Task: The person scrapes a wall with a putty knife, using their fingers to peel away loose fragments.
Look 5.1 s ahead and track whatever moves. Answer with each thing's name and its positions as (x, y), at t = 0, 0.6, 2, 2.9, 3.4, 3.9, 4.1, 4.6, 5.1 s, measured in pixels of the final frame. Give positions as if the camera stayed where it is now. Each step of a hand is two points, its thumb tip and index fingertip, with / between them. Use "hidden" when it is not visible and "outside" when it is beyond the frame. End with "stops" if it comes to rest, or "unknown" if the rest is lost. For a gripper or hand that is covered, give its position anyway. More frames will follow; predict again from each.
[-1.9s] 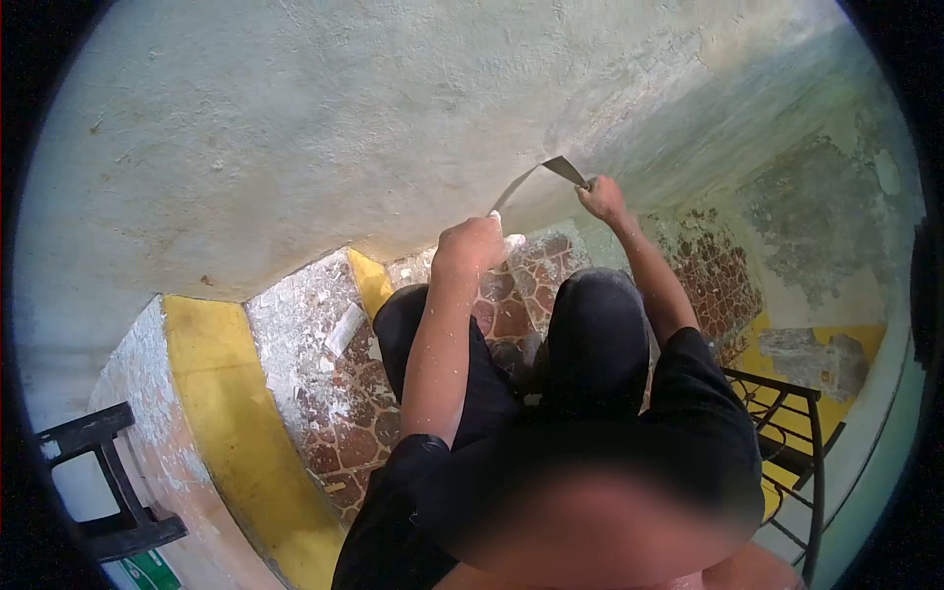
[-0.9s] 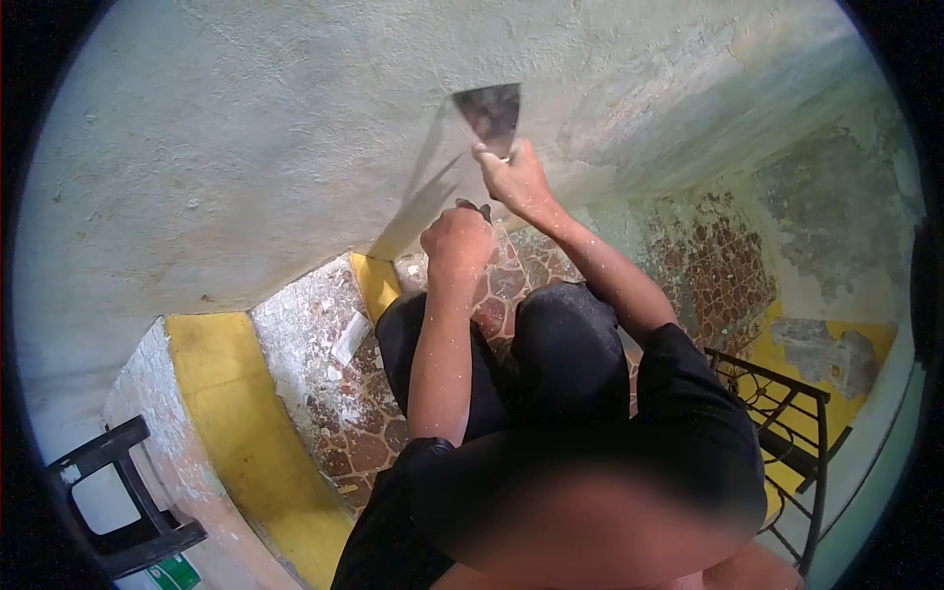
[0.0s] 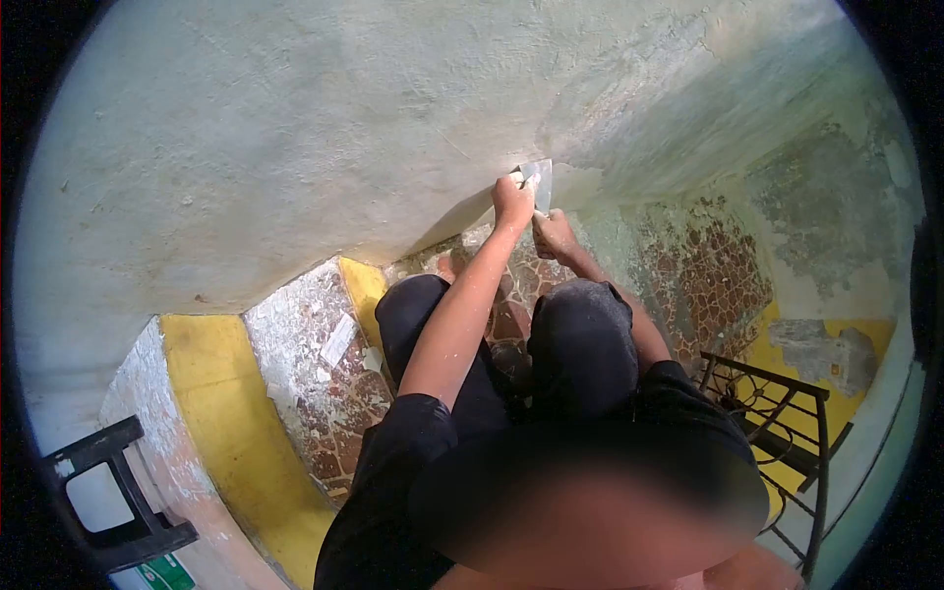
metal putty knife: (540, 192) (524, 197) (520, 188) (522, 181) (522, 178) (528, 176) (529, 175) (531, 173) (569, 161)
left hand: (537, 175)/(533, 181) (510, 174)/(509, 177) (514, 170)/(509, 177) (514, 167)/(511, 173) (517, 164)/(511, 176) (521, 161)/(516, 168) (521, 160)/(517, 168) (522, 158)/(521, 163) (547, 151)/(540, 152)
right hand: (532, 208)/(544, 228) (511, 216)/(520, 235) (510, 205)/(526, 170) (503, 202)/(525, 169) (497, 201)/(530, 167) (518, 197)/(535, 162) (517, 196)/(536, 162) (529, 199)/(538, 160) (566, 183)/(575, 150)

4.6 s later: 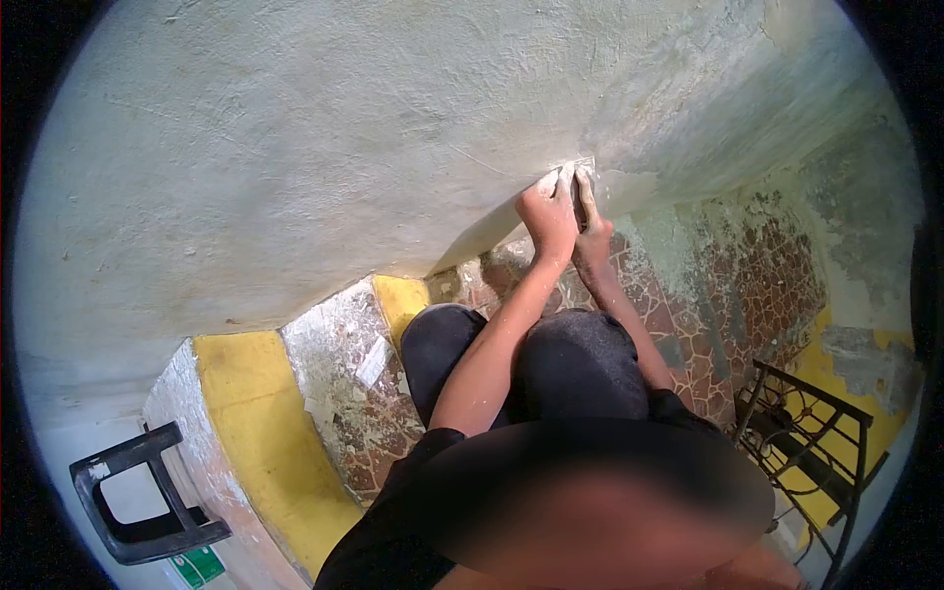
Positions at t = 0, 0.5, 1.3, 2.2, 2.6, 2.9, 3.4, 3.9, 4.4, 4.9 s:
metal putty knife: (577, 186) (619, 172) (583, 198) (578, 193) (573, 193) (573, 191) (546, 161) (714, 98) (593, 167) (593, 177)
left hand: (565, 170)/(564, 175) (592, 165)/(584, 166) (566, 185)/(558, 184) (565, 180)/(562, 181) (558, 181)/(559, 182) (556, 182)/(556, 179) (521, 155)/(529, 158) (567, 205)/(559, 213) (576, 191)/(581, 185) (575, 179)/(576, 190)
right hand: (575, 214)/(584, 170) (616, 198)/(626, 160) (590, 230)/(580, 188) (591, 220)/(580, 181) (582, 214)/(574, 178) (582, 211)/(573, 176) (564, 184)/(544, 146) (663, 121)/(723, 82) (587, 188)/(603, 196) (590, 197)/(606, 199)

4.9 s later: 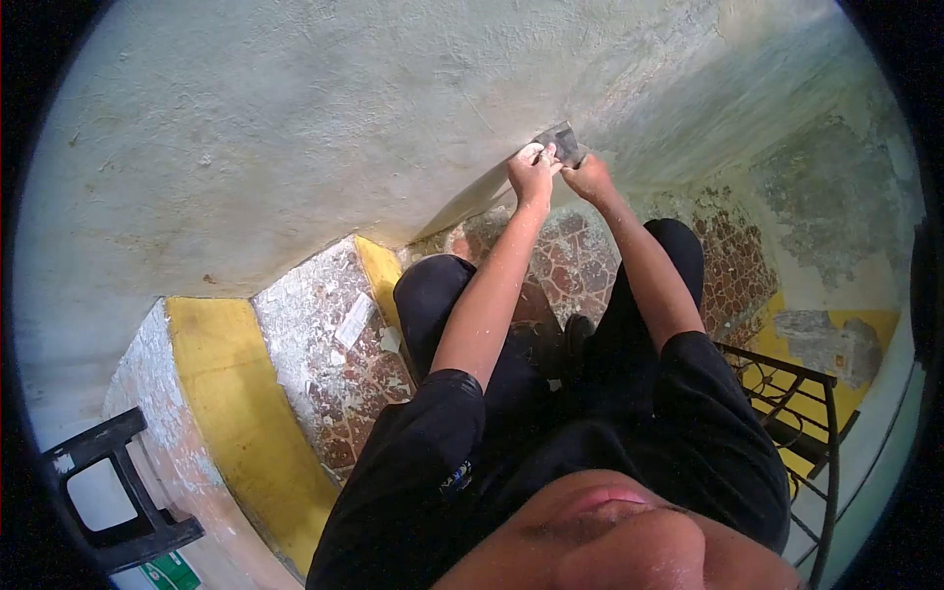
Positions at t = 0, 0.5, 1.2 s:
left hand: (552, 144)/(552, 153) (543, 144)/(546, 151) (530, 149)/(536, 149)

